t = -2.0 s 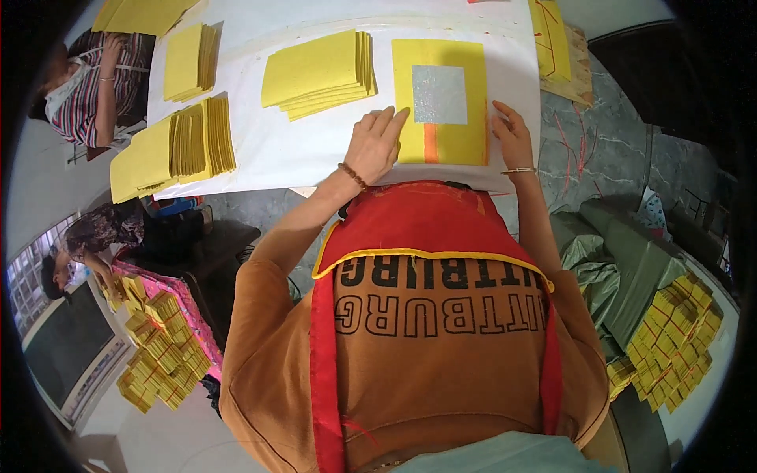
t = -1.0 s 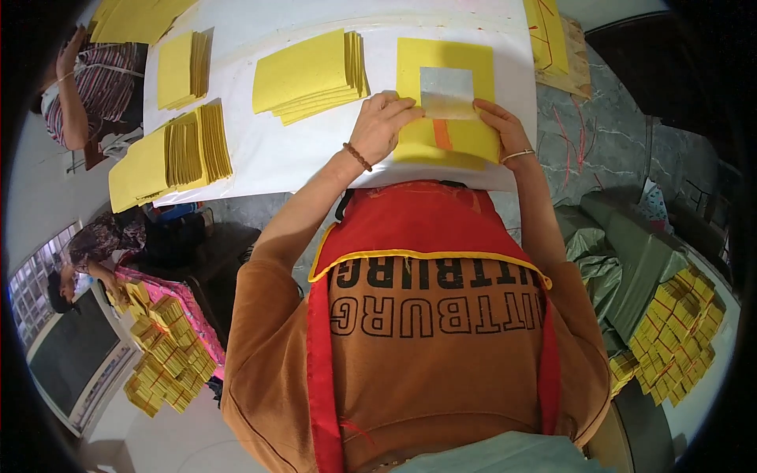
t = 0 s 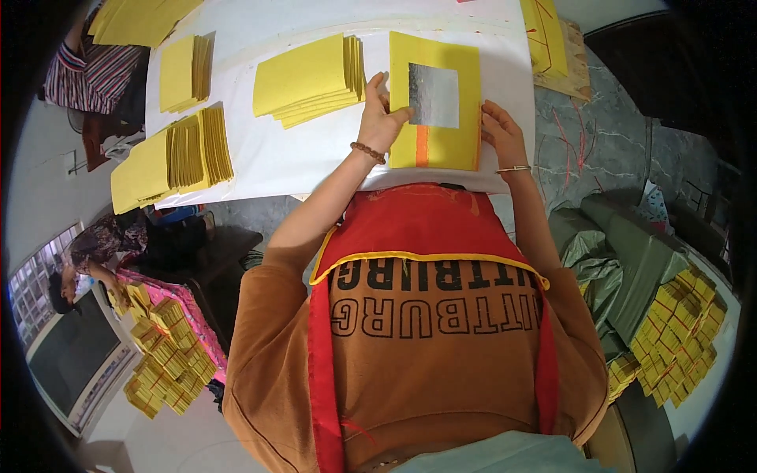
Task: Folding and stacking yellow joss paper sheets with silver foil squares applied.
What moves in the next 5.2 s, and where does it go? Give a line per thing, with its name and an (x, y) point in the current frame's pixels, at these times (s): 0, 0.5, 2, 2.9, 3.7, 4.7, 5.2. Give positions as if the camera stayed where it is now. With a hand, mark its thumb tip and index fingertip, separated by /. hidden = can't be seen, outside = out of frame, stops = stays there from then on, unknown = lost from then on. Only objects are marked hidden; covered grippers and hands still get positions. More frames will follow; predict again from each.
yellow joss paper packet with silver foil: (434, 102) (479, 105) (445, 118) (442, 101) (440, 98) (436, 92) (440, 97)
left hand: (411, 112)/(391, 83) (415, 122)/(455, 96) (399, 126)/(419, 110) (408, 106)/(402, 104) (407, 104)/(395, 92) (435, 128)/(442, 94) (432, 119)/(445, 101)
right hand: (485, 114)/(484, 102) (492, 103)/(517, 66) (476, 124)/(471, 109) (472, 115)/(479, 102) (465, 109)/(475, 89) (441, 119)/(457, 92) (519, 103)/(507, 87)

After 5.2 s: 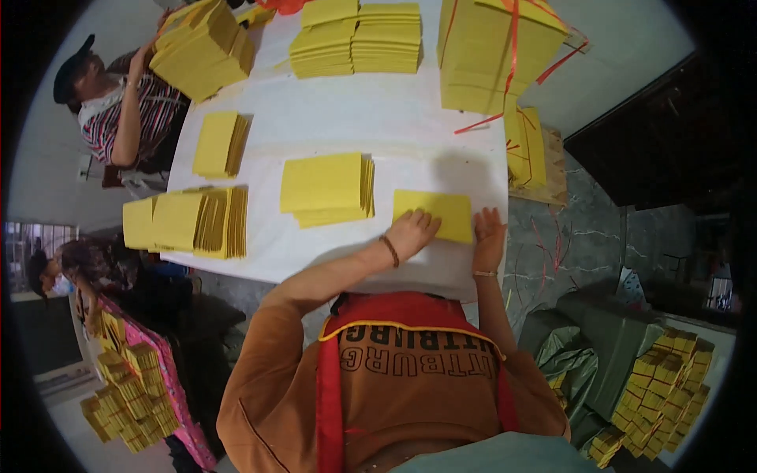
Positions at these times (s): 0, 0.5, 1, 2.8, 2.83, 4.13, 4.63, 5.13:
yellow joss paper packet with silver foil: (433, 215) (329, 166) hidden hidden hidden hidden hidden hidden
stack of folded yellow joss paper: (326, 188) (326, 188) (333, 185) (396, 183) (396, 180) (407, 186) (411, 190) (421, 187)
left hand: (424, 234)/(437, 219) (314, 183)/(330, 161) (312, 180)/(289, 171) (375, 208)/(366, 167) (375, 209)/(366, 167) (402, 224)/(390, 186) (407, 235)/(386, 169) (418, 216)/(394, 174)
right hand: (497, 220)/(489, 206) (425, 192)/(416, 187) (353, 185)/(366, 164) (409, 206)/(438, 159) (409, 204)/(435, 159) (407, 227)/(430, 171) (408, 221)/(428, 178) (438, 193)/(430, 174)

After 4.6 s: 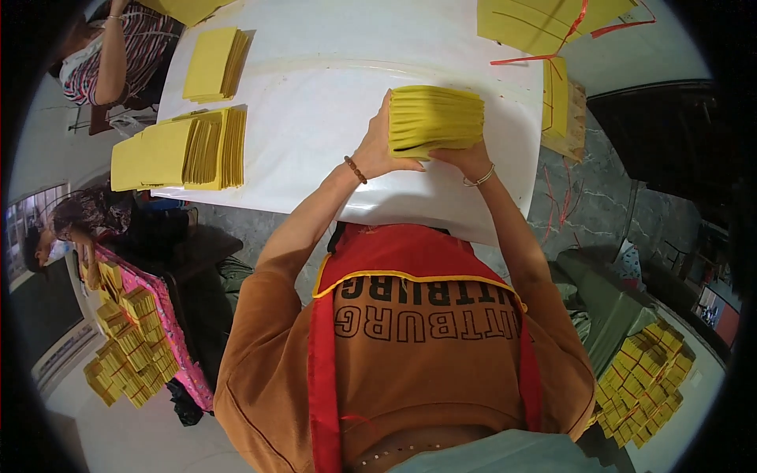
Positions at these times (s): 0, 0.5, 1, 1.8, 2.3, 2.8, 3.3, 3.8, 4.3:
stack of folded yellow joss paper: (435, 121) (450, 119) (462, 142) (447, 143) (446, 144) (441, 144) (434, 125) (399, 96) (406, 81)
left hand: (426, 170)/(407, 95) (443, 152)/(418, 101) (440, 143)/(436, 106) (429, 140)/(423, 94) (434, 138)/(423, 86) (441, 147)/(426, 91) (438, 136)/(398, 80) (377, 94)/(384, 87) (366, 79)/(353, 74)
right hand: (427, 155)/(453, 110) (465, 128)/(455, 105) (470, 124)/(429, 109) (466, 129)/(426, 111) (457, 122)/(419, 106) (453, 131)/(422, 117) (449, 122)/(431, 104) (475, 130)/(431, 110) (425, 104)/(442, 84)

